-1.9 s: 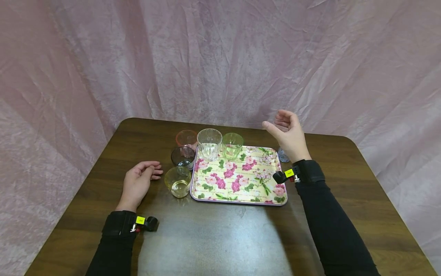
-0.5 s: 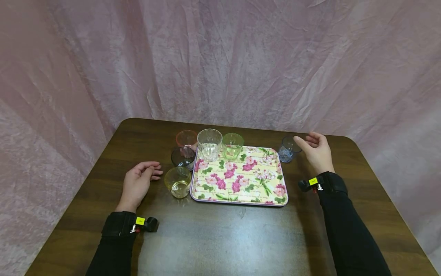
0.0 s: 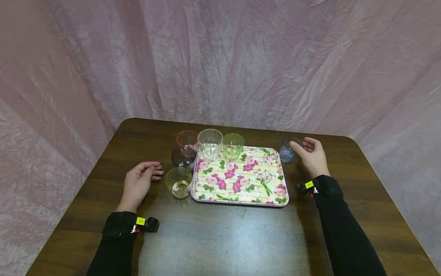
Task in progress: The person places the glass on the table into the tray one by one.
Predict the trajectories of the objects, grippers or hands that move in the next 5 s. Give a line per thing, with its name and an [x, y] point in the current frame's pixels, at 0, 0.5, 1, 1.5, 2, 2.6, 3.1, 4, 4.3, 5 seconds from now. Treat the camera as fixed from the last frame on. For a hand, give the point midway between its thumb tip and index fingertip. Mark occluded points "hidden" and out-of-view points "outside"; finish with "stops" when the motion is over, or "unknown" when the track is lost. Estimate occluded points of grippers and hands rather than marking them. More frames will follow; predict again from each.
blue glass: [290, 150] [290, 150] [290, 149] [290, 149] [291, 147] [293, 147] [294, 144] [290, 138] [285, 137] [271, 137]
right hand: [297, 140] [291, 141] [288, 142] [287, 143] [288, 142] [290, 140] [291, 138] [287, 132] [282, 130] [268, 132]

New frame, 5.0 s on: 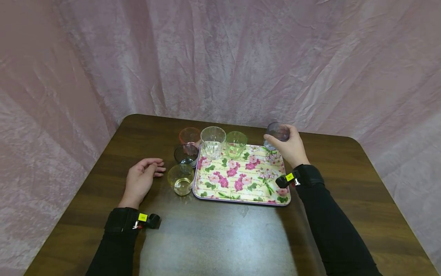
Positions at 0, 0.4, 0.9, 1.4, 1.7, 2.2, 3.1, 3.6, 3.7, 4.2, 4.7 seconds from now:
blue glass: [276, 136] [269, 138] [263, 143] [260, 146] [258, 147] stops
right hand: [272, 131] [265, 133] [258, 138] [255, 141] [253, 142] [252, 141] [252, 141] [255, 141] [255, 140] [262, 141] [274, 142]

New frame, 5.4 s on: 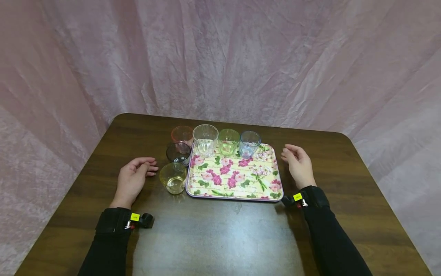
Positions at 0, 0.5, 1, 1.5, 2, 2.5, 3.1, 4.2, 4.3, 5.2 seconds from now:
yellow glass: [174, 179] [174, 179] [174, 179] [174, 179] [174, 179] [173, 178] [171, 178] [195, 152] [197, 151] [228, 144]
left hand: [150, 160] [151, 159] [150, 159] [150, 159] [165, 171] [174, 176] [175, 175] [197, 152] [200, 151] [230, 146]
right hand: [283, 147] [289, 156] [292, 163] stops

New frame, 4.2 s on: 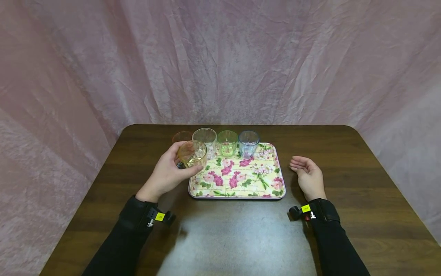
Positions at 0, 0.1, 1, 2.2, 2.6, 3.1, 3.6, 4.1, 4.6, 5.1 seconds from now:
yellow glass: [193, 155] [195, 153] [225, 145] [246, 153] [249, 158] [249, 161] stops
left hand: [195, 154] [198, 153] [226, 147] [246, 153] [250, 157] [249, 160] [249, 160] [249, 160] [248, 159] [245, 158]

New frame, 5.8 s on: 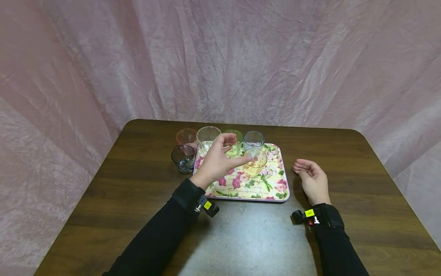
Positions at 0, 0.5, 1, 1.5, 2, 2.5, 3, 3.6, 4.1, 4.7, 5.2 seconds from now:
dark gray glass: [183, 159] [183, 159] [183, 159] [183, 159] [183, 159] [183, 159] [182, 157] [181, 158] [179, 155] [178, 150] [180, 142]
left hand: [240, 146] [223, 133] [195, 126] [180, 136] [180, 147] [183, 151] [185, 157] [183, 157] [183, 154] [182, 148] [184, 141]

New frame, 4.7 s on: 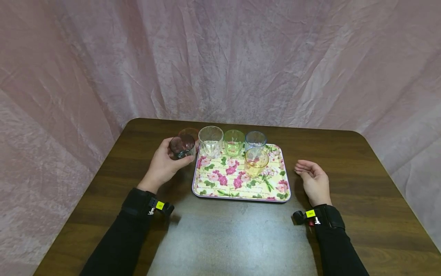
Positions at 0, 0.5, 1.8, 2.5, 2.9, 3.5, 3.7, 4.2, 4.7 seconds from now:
dark gray glass: [182, 149] [184, 142] [211, 136] [223, 142] [226, 145] [229, 151] [231, 155] [232, 158] [233, 161]
left hand: [184, 147] [186, 141] [211, 137] [223, 143] [225, 147] [228, 152] [230, 155] [231, 160] [232, 162]

